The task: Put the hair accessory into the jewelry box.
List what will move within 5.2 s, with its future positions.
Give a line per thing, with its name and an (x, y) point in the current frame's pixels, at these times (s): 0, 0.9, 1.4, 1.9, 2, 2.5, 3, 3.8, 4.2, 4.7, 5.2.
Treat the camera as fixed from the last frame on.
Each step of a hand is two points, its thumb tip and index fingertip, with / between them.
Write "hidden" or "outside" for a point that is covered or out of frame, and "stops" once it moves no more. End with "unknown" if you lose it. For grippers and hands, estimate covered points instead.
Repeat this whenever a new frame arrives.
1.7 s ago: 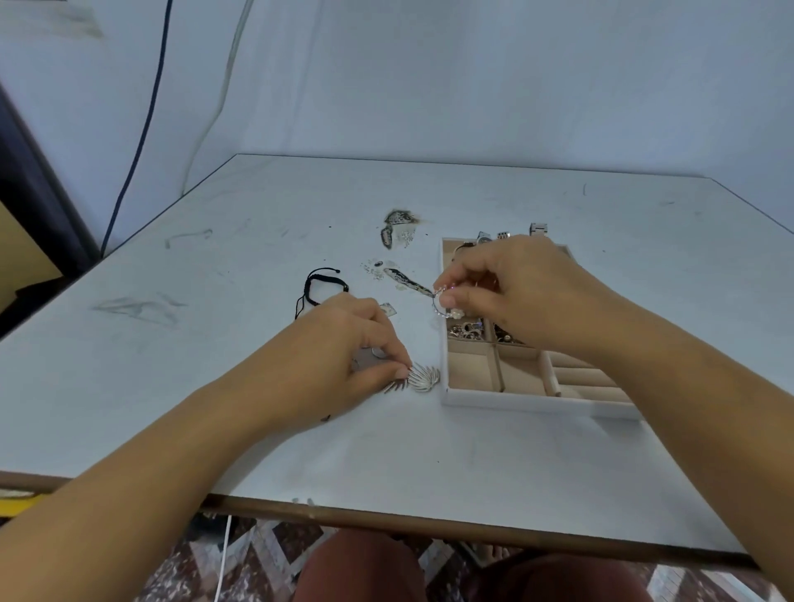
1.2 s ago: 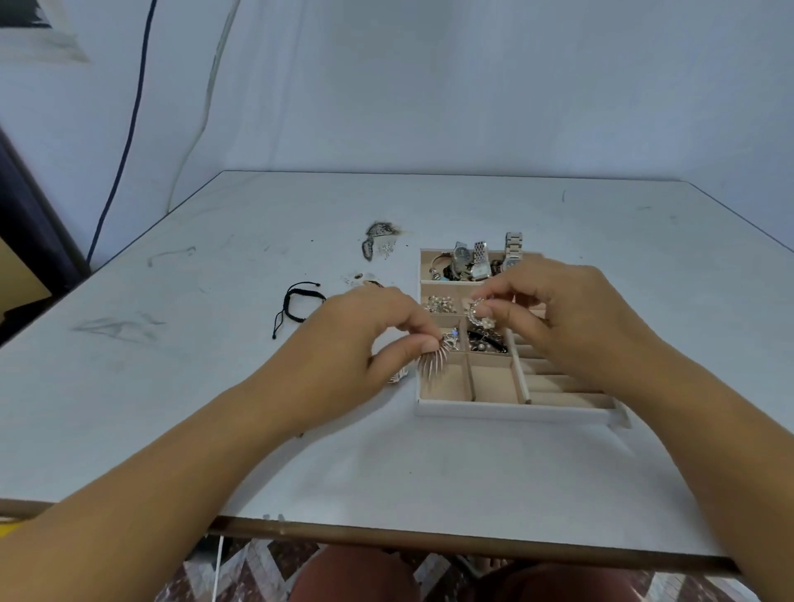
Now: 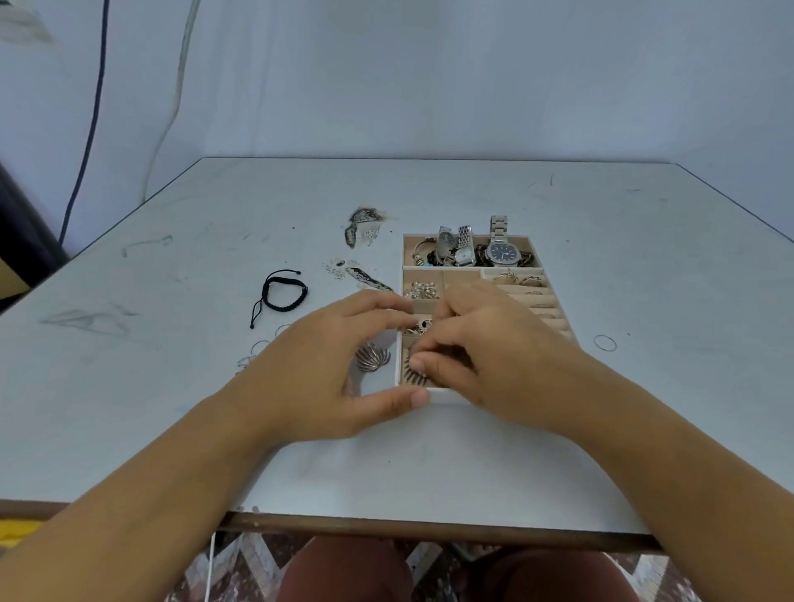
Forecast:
silver shell-shaped accessory: (372, 357) (359, 354) (358, 348) hidden hidden hidden hidden (447, 332) (422, 370) stops
gold chain-link jewelry piece: hidden (295, 393) (312, 385) (337, 361) (363, 348) (431, 327) (432, 365) (422, 365) hidden hidden hidden
left hand: (431, 392)/(427, 317) (299, 414)/(310, 367) (315, 394)/(316, 385) (332, 346)/(336, 355) (353, 328)/(357, 335) (442, 290)/(448, 293) (423, 351)/(417, 352) (422, 375)/(425, 307) (421, 375)/(424, 309) (293, 296)/(303, 271) (284, 297)/(289, 282)
right hand: (410, 357)/(416, 365) (348, 355)/(354, 336) (354, 349)/(353, 327) (410, 310)/(396, 299) (439, 308)/(428, 304) (493, 300)/(496, 295) (493, 304)/(497, 303) (449, 321)/(446, 304) (429, 349)/(422, 353) (391, 310)/(379, 300) (271, 347)/(269, 325)

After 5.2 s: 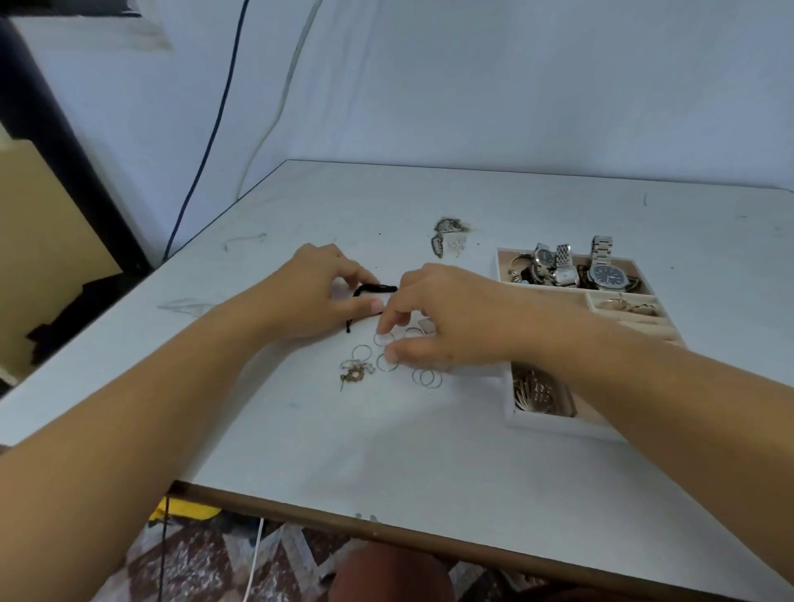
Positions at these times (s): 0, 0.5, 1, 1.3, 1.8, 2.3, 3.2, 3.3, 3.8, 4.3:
black cord bracelet: (370, 295) (345, 314) (465, 295) (599, 346) (599, 393) (604, 392) (607, 391) (631, 390) (606, 383) (595, 388)
small gold charm jewelry: (355, 371) (351, 372) (555, 278) (641, 303) (658, 318) (643, 330) stops
left hand: (384, 304)/(384, 289) (352, 298)/(349, 301) (470, 271)/(467, 274) (599, 321)/(604, 318) (629, 389)/(627, 378) (598, 383)/(591, 355) (627, 389)/(615, 400) (637, 383)/(645, 382) (621, 359)/(635, 342) (619, 402)/(629, 359)
right hand: (379, 353)/(373, 331) (355, 366)/(355, 364) (558, 280)/(555, 281) (647, 306)/(645, 307) (662, 324)/(665, 320) (650, 335)/(654, 336) (646, 342)/(657, 338) stops

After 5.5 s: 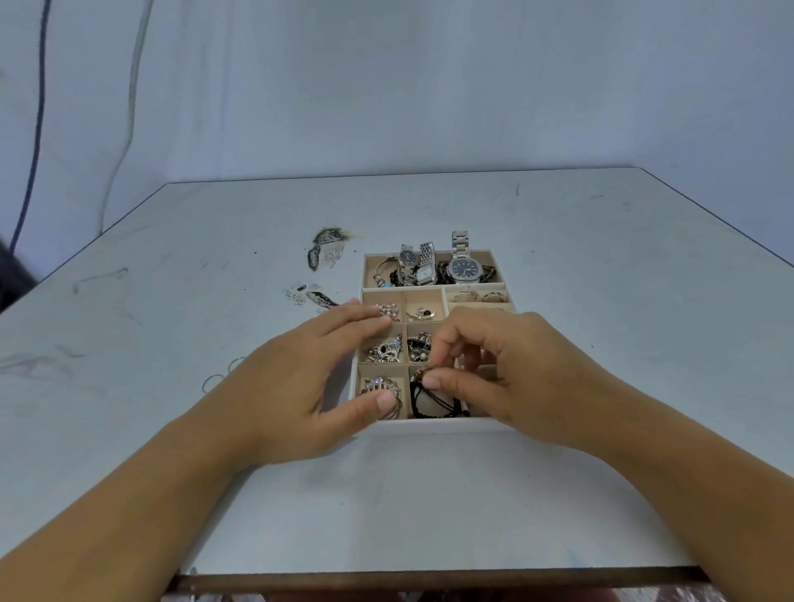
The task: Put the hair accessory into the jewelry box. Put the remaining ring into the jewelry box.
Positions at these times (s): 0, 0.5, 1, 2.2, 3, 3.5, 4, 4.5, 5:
thin silver ring: hidden hidden (572, 357) (498, 309) (387, 341) (391, 341) (508, 279) (508, 325) (508, 342)
thin silver ring: hidden hidden hidden hidden (310, 378) (317, 373) (363, 311) (474, 340) (481, 344)
left hand: (393, 392)/(392, 314) (394, 394)/(394, 315) (506, 360)/(496, 308) (423, 360)/(416, 298) (306, 380)/(300, 373) (335, 381)/(320, 365) (370, 315)/(362, 310) (481, 335)/(479, 334) (489, 338)/(490, 338)
right hand: (427, 377)/(433, 364) (444, 374)/(433, 379) (569, 364)/(565, 344) (501, 308)/(497, 307) (389, 340)/(385, 337) (393, 341)/(387, 336) (509, 278)/(506, 280) (508, 324)/(508, 320) (505, 335)/(500, 338)

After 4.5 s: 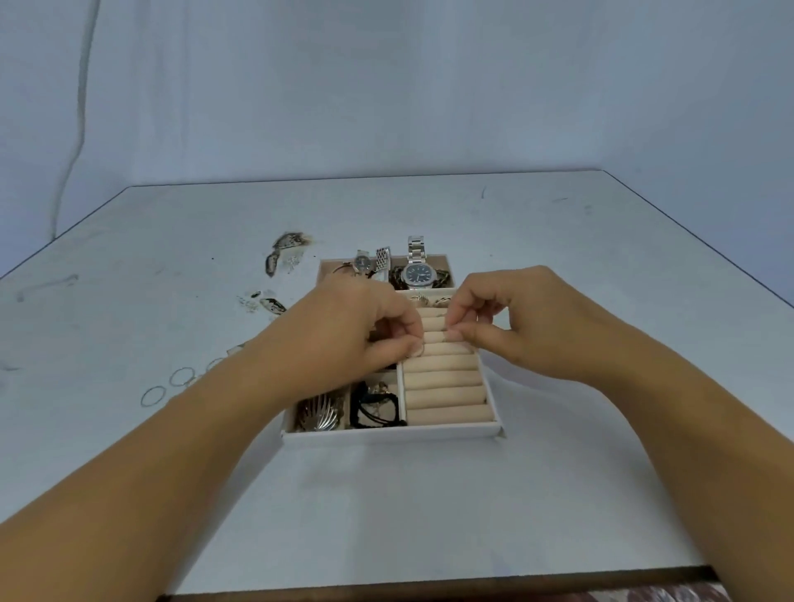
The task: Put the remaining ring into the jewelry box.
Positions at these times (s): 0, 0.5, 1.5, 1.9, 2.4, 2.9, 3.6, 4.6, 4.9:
thin silver ring: (450, 331) (451, 349) hidden hidden hidden hidden hidden hidden hidden
thin silver ring: (225, 411) (225, 411) (225, 411) (219, 396) (214, 404) (446, 321) (452, 354) (452, 367) hidden
thin silver ring: (217, 387) (217, 387) (217, 387) (218, 374) (221, 376) (339, 339) (432, 366) (417, 370) (417, 370)
left hand: (423, 343)/(421, 341) (433, 345)/(435, 345) (203, 394)/(223, 369) (226, 381)/(239, 356) (227, 383)/(210, 375) (345, 345)/(341, 343) (439, 367)/(445, 364) (375, 401)/(386, 339) (248, 360)/(262, 318)
right hand: (451, 331)/(449, 327) (448, 342)/(443, 345) (211, 412)/(228, 385) (198, 410)/(225, 394) (210, 412)/(224, 400) (446, 327)/(443, 323) (454, 355)/(455, 349) (448, 358)/(440, 366) (351, 383)/(342, 362)

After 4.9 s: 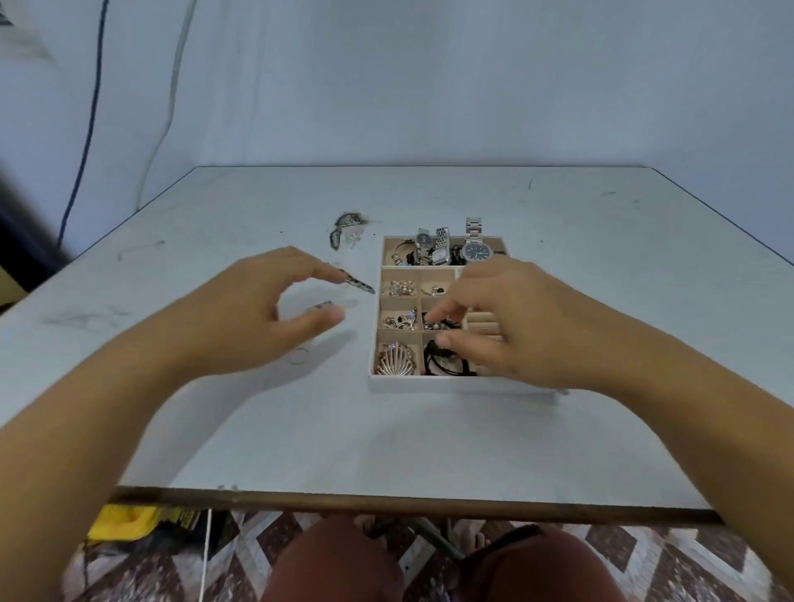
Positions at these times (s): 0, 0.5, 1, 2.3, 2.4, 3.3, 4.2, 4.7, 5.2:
thin silver ring: (313, 315) (306, 316) (305, 315) (522, 306) (523, 308) (521, 341) (506, 338) hidden hidden
thin silver ring: (283, 334) (283, 334) (295, 322) (498, 327) (499, 330) (488, 346) stops
left hand: (347, 308)/(351, 277) (286, 339)/(287, 321) (303, 325)/(289, 320) (497, 325)/(498, 326) (500, 329)/(500, 329) (465, 367)/(461, 307) (467, 368)/(465, 306) (260, 343)/(272, 324) (286, 341)/(276, 328)
right hand: (435, 332)/(423, 317) (300, 313)/(301, 298) (300, 317)/(311, 306) (522, 305)/(525, 303) (524, 307)/(526, 304) (517, 344)/(520, 342) (503, 337)/(501, 332) (311, 363)/(314, 338) (281, 353)/(293, 341)

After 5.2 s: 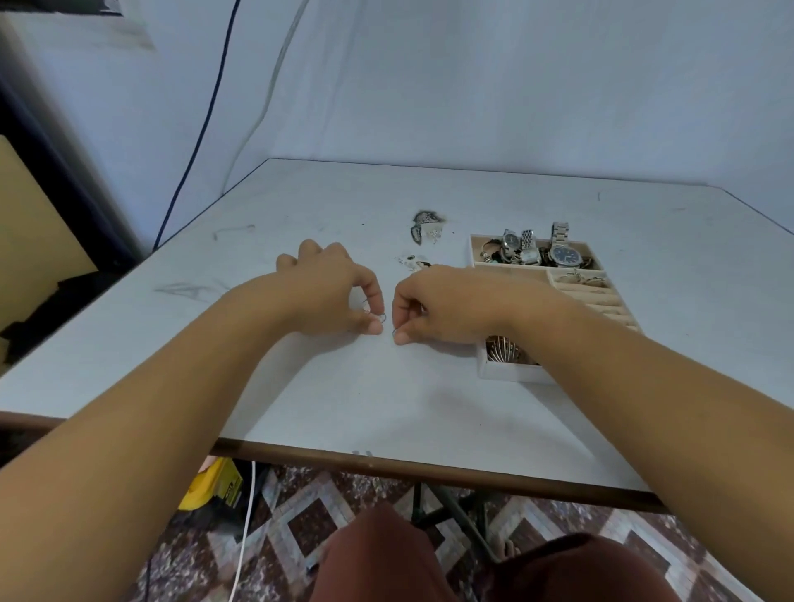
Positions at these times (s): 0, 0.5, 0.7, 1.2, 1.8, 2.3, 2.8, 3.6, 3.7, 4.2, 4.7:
thin silver ring: (397, 330) (430, 317) (434, 319) (533, 301) (649, 310) (652, 313) (640, 345) (637, 350) hidden hidden hidden
thin silver ring: (380, 319) (386, 305) (385, 306) (440, 299) (615, 338) (617, 358) (605, 357) (605, 357) hidden hidden hidden
thin silver ring: (400, 305) (400, 305) (400, 305) (400, 305) (400, 305) (400, 305) (400, 305) (400, 305) (400, 305) (400, 305) (382, 306)
left hand: (390, 324)/(379, 312) (401, 313)/(389, 291) (398, 316)/(381, 303) (443, 302)/(439, 297) (619, 337)/(615, 339) (628, 356)/(615, 355) (597, 371)/(579, 304) (593, 365)/(579, 305) (572, 343)/(563, 297) (363, 322)/(354, 308) (363, 320)/(354, 312)
right hand: (390, 335)/(397, 325) (427, 324)/(428, 307) (428, 324)/(432, 312) (533, 303)/(536, 301) (655, 313)/(662, 310) (657, 315)/(665, 312) (644, 345)/(643, 343) (640, 348)/(626, 348) (618, 336)/(609, 333) (412, 312)/(408, 297) (380, 305)/(385, 299)

